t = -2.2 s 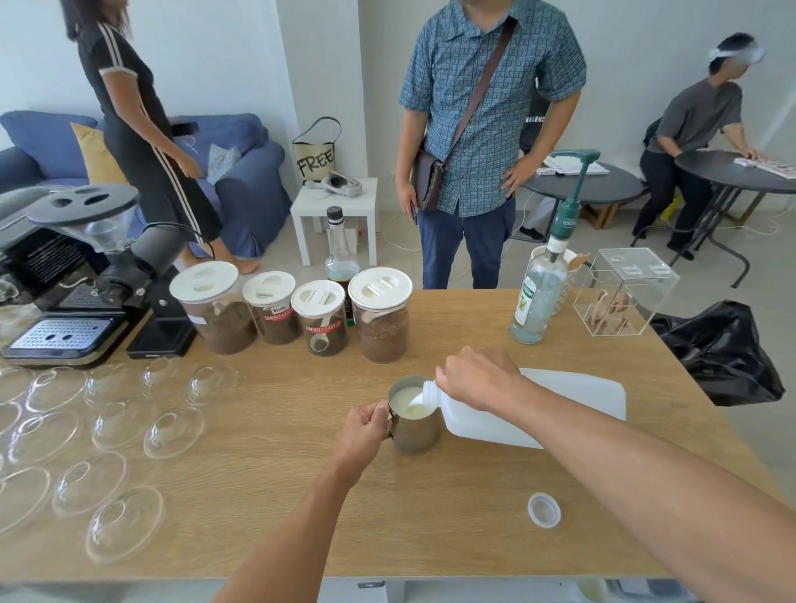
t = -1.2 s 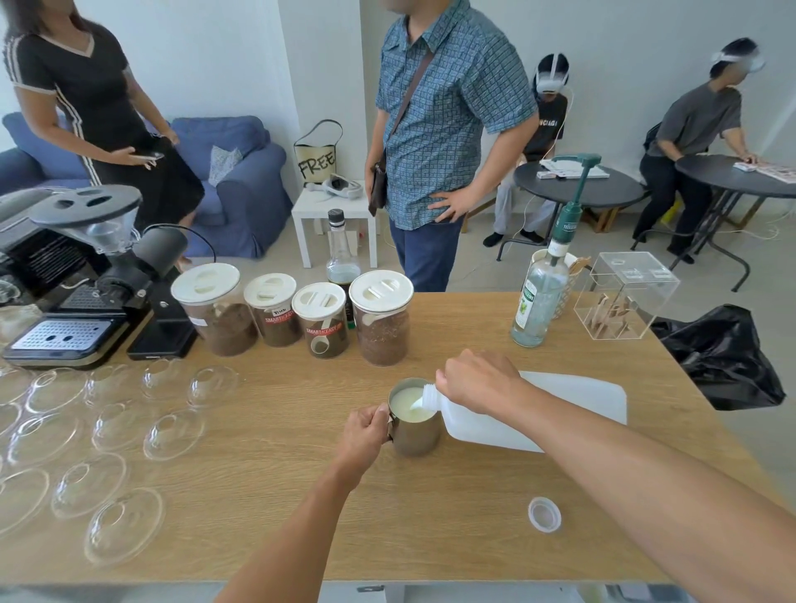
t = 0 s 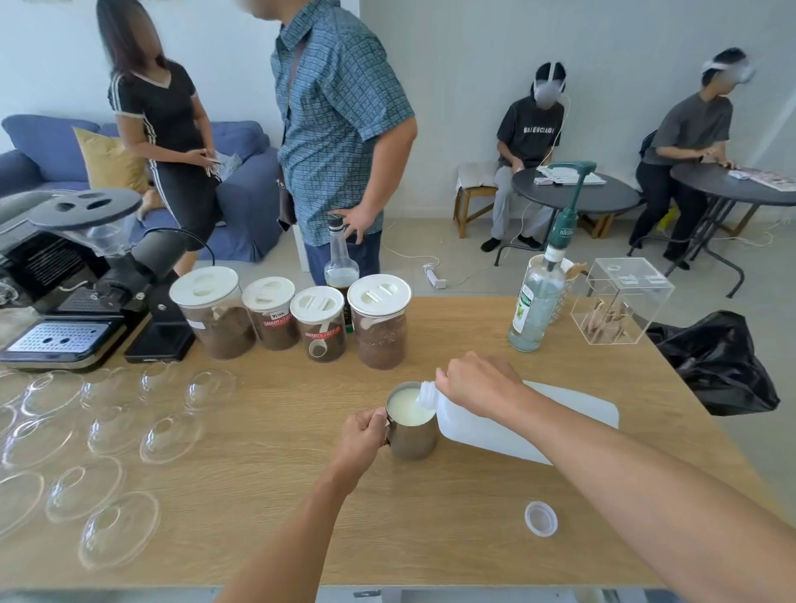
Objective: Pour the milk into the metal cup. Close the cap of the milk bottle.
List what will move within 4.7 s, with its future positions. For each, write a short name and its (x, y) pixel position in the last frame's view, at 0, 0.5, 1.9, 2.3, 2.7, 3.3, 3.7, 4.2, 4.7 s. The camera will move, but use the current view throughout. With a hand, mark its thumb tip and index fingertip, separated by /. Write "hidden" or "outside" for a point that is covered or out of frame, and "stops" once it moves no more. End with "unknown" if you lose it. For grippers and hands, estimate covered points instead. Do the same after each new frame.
translucent plastic milk bottle: (517, 420) (501, 418) (531, 397) (538, 403) stops
white plastic bottle cap: (540, 518) (540, 518) (540, 518) (540, 518) (540, 518) (542, 518) (614, 416) (554, 336) (552, 338)
left hand: (381, 412)/(375, 434) (381, 414)/(376, 435) (360, 400)/(375, 406) (505, 399)/(483, 354) (550, 412)/(520, 340) (546, 404)/(533, 336) (556, 403)/(525, 332) (547, 398)/(533, 338) (548, 397)/(531, 337)
right hand: (442, 362)/(470, 389) (456, 339)/(484, 370) (573, 339)/(559, 385) (575, 349)/(567, 396) (590, 429)/(597, 444) (540, 535)/(528, 496) (601, 427)/(622, 417) (555, 353)/(572, 335) (554, 355)/(529, 331)

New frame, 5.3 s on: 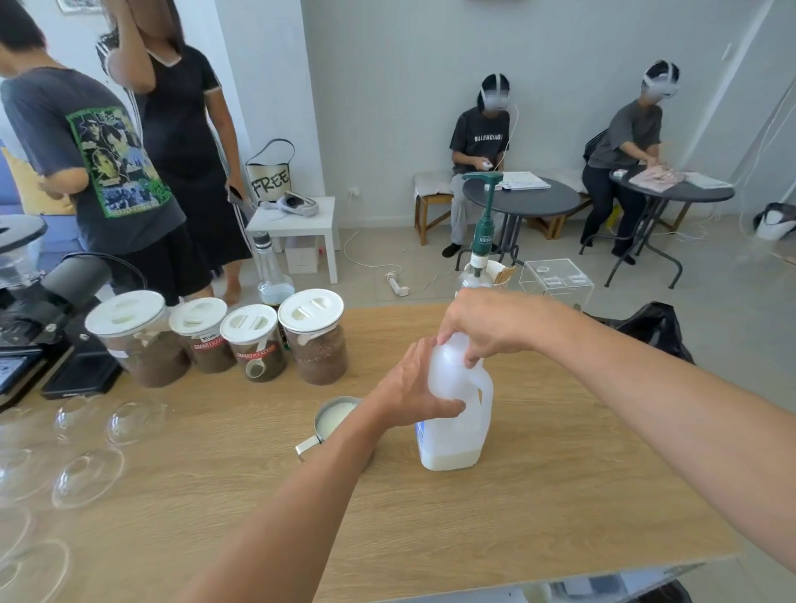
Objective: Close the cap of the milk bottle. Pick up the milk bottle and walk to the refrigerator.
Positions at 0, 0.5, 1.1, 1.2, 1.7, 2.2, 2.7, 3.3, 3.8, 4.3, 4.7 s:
translucent plastic milk bottle: (455, 407) (454, 407) (453, 408) (455, 407) (449, 409) (563, 389) outside hidden hidden hidden hidden
white plastic bottle cap: (459, 342) (453, 344) (451, 341) (458, 337) (457, 346) (612, 298) outside hidden hidden hidden hidden
left hand: (462, 404)/(445, 344) (462, 405)/(445, 343) (462, 399)/(446, 352) (467, 400)/(445, 343) (462, 403)/(441, 347) (587, 371)/(558, 300) outside unknown
right hand: (463, 363)/(433, 340) (440, 360)/(474, 345) (434, 332)/(466, 346) (436, 329)/(462, 347) (472, 416)/(487, 402) (605, 371)/(625, 371) outside unknown

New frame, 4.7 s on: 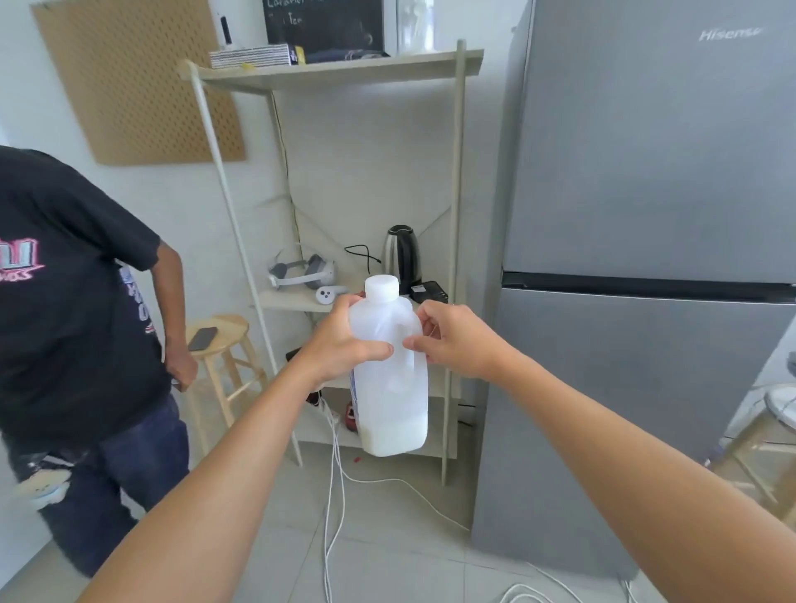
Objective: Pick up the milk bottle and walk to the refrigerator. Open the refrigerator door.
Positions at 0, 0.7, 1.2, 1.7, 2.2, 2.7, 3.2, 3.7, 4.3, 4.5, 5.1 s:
translucent plastic milk bottle: (388, 370) (433, 308) (437, 315) (452, 336) (534, 386) (597, 439) (601, 499) (622, 536) (655, 578) (663, 589) outside
white plastic bottle cap: (382, 287) (439, 266) (442, 275) (466, 294) (560, 339) (639, 395) (643, 486) (618, 524) (646, 556) (655, 566) (683, 598)
gray lower refrigerator door: (609, 435) (567, 390) (576, 395) (587, 427) (685, 513) (757, 531) outside stops
left hand: (391, 348)/(370, 307) (438, 303)/(429, 276) (441, 310)/(433, 287) (463, 332)/(455, 301) (546, 382)/(545, 344) (608, 435)/(615, 395) (597, 501)/(637, 474) (610, 539)/(641, 526) (645, 567)/(671, 562) (656, 576)/(677, 570) (655, 592)/(690, 586)
right hand: (405, 339)/(418, 334) (494, 297)/(515, 285) (497, 292)/(524, 287) (544, 291)/(580, 303) (725, 407)/(742, 391) outside (606, 524)/(610, 523) (610, 555)/(622, 558) (655, 587)/(669, 594) (665, 599)/outside outside

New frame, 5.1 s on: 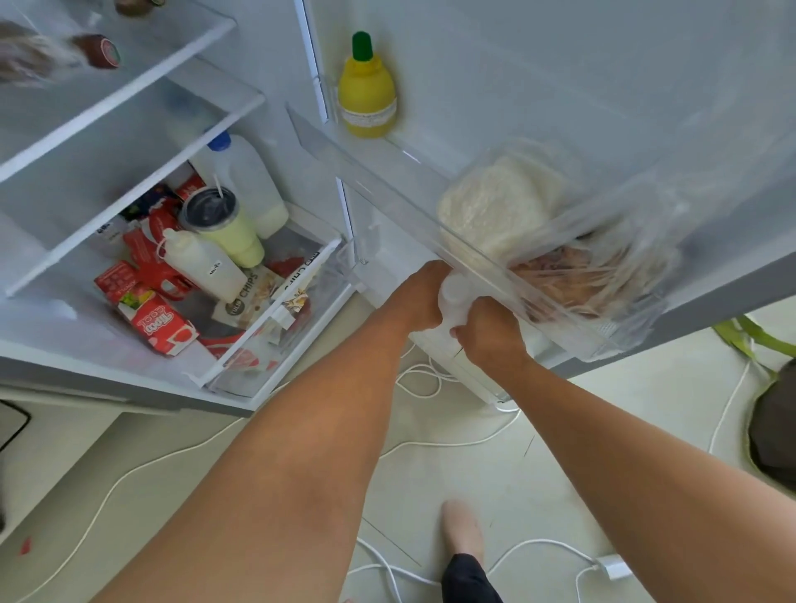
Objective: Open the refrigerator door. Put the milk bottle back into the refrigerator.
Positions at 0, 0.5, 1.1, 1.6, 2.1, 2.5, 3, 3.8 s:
translucent plastic milk bottle: (458, 311) (399, 305) (399, 305) hidden hidden hidden hidden hidden
gray lower refrigerator door: (547, 149) (547, 149) (547, 149) (560, 139) (492, 145) (325, 176) (243, 176) (231, 152)
left hand: (432, 313)/(446, 268) (364, 317)/(361, 274) unknown
right hand: (461, 326)/(470, 326) (419, 342)/(440, 304) unknown

